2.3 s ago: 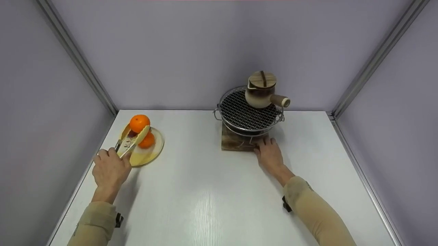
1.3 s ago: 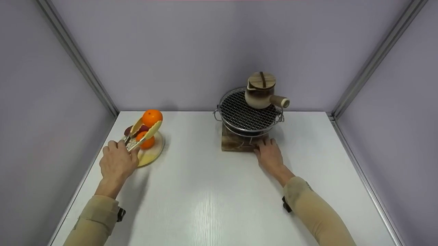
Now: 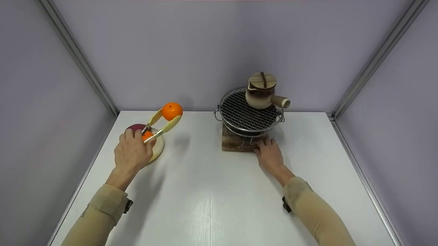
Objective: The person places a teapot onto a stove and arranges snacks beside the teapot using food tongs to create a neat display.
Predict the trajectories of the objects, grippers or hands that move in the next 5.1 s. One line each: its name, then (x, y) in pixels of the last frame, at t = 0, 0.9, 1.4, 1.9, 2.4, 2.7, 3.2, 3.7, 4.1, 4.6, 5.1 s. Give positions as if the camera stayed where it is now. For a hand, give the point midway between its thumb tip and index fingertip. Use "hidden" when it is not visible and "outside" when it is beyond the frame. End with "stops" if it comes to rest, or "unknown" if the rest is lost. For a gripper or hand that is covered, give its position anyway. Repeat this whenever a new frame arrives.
metal food tongs with yellow tips: (153, 131) (171, 124) (177, 120) (185, 117) (194, 116) (197, 115) (203, 114) (208, 111) (212, 108) stops
orange mandarin: (172, 111) (194, 105) (200, 103) (208, 102) (216, 102) (219, 102) (225, 102) (229, 99) (232, 95) (233, 96) (235, 98)
left hand: (146, 138) (165, 131) (170, 128) (178, 125) (187, 122) (190, 122) (197, 121) (201, 117) (206, 114) stops

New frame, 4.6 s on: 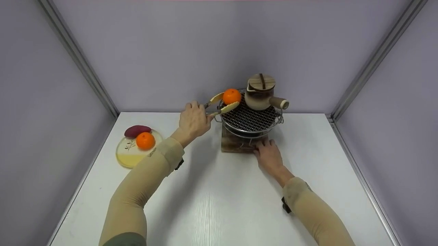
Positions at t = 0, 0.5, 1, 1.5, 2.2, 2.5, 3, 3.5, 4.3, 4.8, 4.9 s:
metal food tongs with yellow tips: (211, 109) (214, 110) (214, 110) (214, 110) (211, 110) (208, 111) (201, 112) (193, 112) (177, 124) (162, 132) (159, 134)
left hand: (206, 114) (208, 114) (209, 115) (208, 116) (204, 117) (202, 119) (196, 119) (188, 120) (172, 131) (157, 139) (154, 142)

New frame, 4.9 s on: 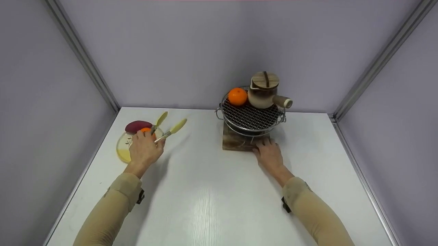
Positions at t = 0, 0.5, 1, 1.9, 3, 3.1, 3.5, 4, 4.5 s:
metal food tongs with yellow tips: (160, 131) (155, 136) (144, 142) (136, 147) stops
left hand: (155, 138) (150, 143) (140, 149) (132, 155) (132, 159) (132, 158) (131, 158) (133, 158) (134, 155)

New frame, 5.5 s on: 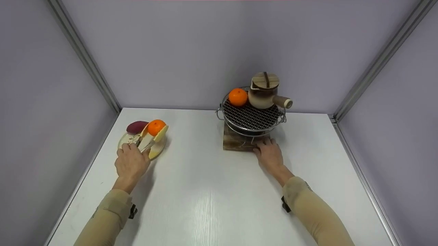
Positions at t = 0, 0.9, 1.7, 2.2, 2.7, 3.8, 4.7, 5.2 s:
metal food tongs with yellow tips: (144, 143) (151, 138) (156, 133) (161, 129) (167, 125) (193, 121) (208, 119) (216, 119)
orange mandarin: (157, 128) (166, 122) (172, 116) (178, 113) (186, 109) (212, 108) (228, 109) (236, 111)
left hand: (140, 150) (147, 145) (151, 139) (157, 135) (163, 131) (189, 127) (203, 125) (211, 125)

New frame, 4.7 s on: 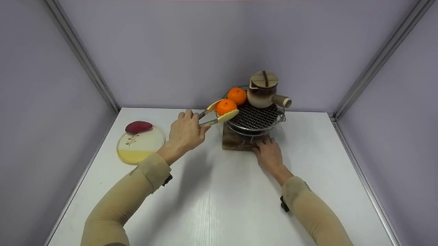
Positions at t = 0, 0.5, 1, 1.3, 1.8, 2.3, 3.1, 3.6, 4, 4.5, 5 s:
metal food tongs with yellow tips: (207, 118) (215, 119) (219, 118) (220, 118) (216, 119) (215, 120) (216, 120) (211, 121) (207, 123) (199, 124) (189, 126)
orange mandarin: (227, 109) (235, 111) (239, 110) stops
left hand: (202, 125) (209, 125) (214, 123) (215, 124) (210, 125) (210, 126) (211, 126) (205, 128) (201, 129) (194, 131) (183, 133)

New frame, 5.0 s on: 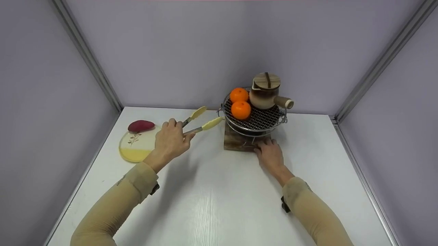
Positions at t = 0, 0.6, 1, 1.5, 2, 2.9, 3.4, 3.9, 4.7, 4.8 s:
metal food tongs with yellow tips: (192, 126) (176, 125) (167, 123) (152, 123) (145, 122) (128, 132) (123, 135) (121, 137) stops
left hand: (186, 133) (171, 132) (162, 130) (148, 128) (140, 129) (125, 139) (117, 145) (115, 146) stops

